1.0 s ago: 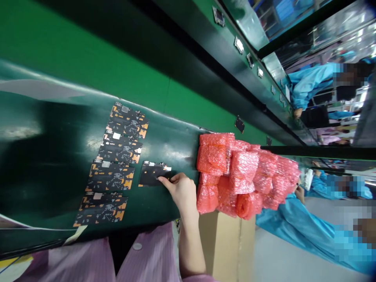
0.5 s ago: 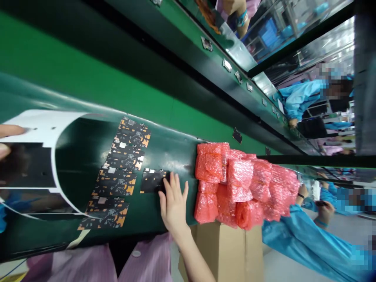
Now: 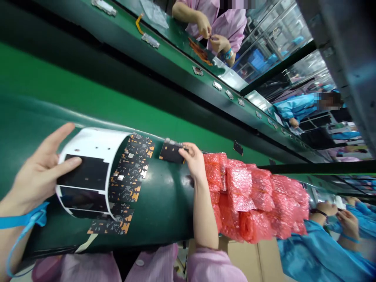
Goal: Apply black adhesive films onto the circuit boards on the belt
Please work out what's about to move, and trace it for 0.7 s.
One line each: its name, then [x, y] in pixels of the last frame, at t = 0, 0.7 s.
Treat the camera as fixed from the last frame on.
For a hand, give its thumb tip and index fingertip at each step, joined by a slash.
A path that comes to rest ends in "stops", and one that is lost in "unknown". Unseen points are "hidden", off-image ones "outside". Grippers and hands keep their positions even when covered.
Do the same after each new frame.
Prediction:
black circuit board: [172, 152] [178, 128]
white backing sheet with black films: [89, 163] [135, 190]
black adhesive film: [171, 154] [179, 129]
left hand: [87, 156]/[69, 125] [133, 200]/[129, 162]
right hand: [178, 147]/[181, 145] [142, 193]/[156, 166]

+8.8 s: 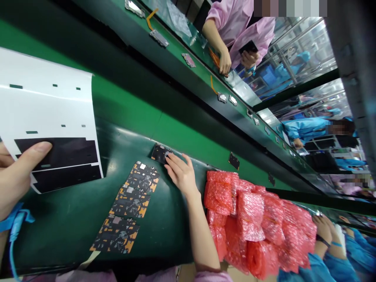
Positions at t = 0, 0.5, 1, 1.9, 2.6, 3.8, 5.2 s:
black circuit board: [162, 154] [163, 185] [151, 225] [158, 240] [162, 195] [155, 211] [161, 248]
white backing sheet with black films: hidden [96, 147] [94, 155] stops
black adhesive film: [160, 155] hidden hidden hidden [161, 199] [156, 215] [159, 256]
right hand: [166, 165]/[163, 163] [181, 180]/[171, 186] [157, 237]/[161, 206] [167, 248]/[164, 238] [198, 207]/[202, 190] [187, 202]/[186, 202] [188, 260]/[174, 262]

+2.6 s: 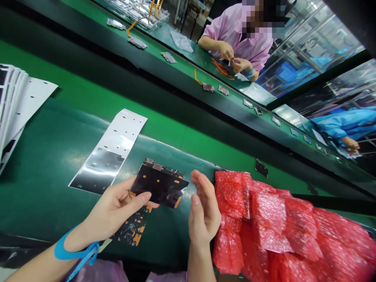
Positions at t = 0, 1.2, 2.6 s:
black circuit board: [160, 183] [155, 197] [156, 225]
black adhesive film: [160, 186] [156, 200] [155, 232]
left hand: [154, 192]/[153, 187] [150, 205]/[151, 210] [179, 187]/[194, 210]
right hand: [195, 195]/[196, 177] [184, 190]/[181, 189] [179, 236]/[170, 243]

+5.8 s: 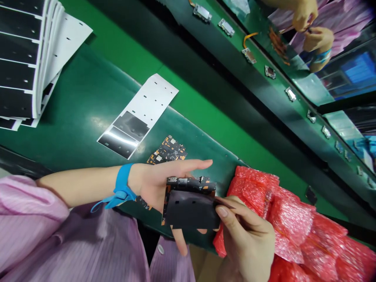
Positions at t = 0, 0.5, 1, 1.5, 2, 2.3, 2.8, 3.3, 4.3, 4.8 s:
black circuit board: [190, 196] [189, 193] [190, 191] [191, 191] [191, 190] [191, 190] [199, 190] hidden [222, 142] [265, 121]
white backing sheet with black films: [139, 117] [139, 117] [139, 117] [139, 117] [139, 117] [139, 117] [139, 117] [139, 117] [139, 117] [132, 112]
black adhesive film: [192, 210] [190, 208] [191, 206] [191, 203] [191, 203] [191, 202] [195, 197] hidden [221, 144] [265, 122]
left hand: [213, 161]/[214, 211] [220, 166]/[212, 211] [220, 166]/[213, 212] [219, 169]/[214, 215] [221, 167]/[212, 214] [222, 168]/[211, 215] [224, 165]/[214, 212] [192, 203]/[195, 197] [161, 121]/[154, 116] [135, 113]/[122, 115]
right hand: [214, 208]/[218, 201] [212, 207]/[218, 199] [211, 204]/[217, 196] [210, 202]/[215, 197] [210, 202]/[215, 197] [211, 203]/[212, 197] [207, 200]/[210, 196] [208, 187]/[238, 170] [224, 137]/[214, 152] [180, 135]/[187, 127]

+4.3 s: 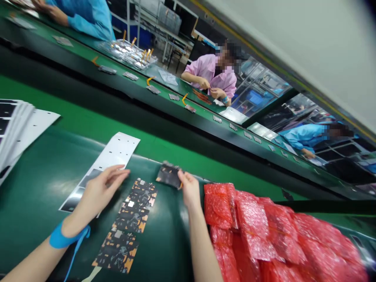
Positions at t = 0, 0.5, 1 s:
black circuit board: [169, 175] [188, 155] [188, 155]
white backing sheet with black films: [106, 163] [100, 170] [146, 196]
black adhesive film: [169, 177] [188, 156] [188, 156]
left hand: [125, 172]/[122, 167] [103, 170]/[91, 174] [138, 212]/[144, 198]
right hand: [179, 168]/[179, 182] [148, 176]/[152, 168] [146, 207]/[163, 183]

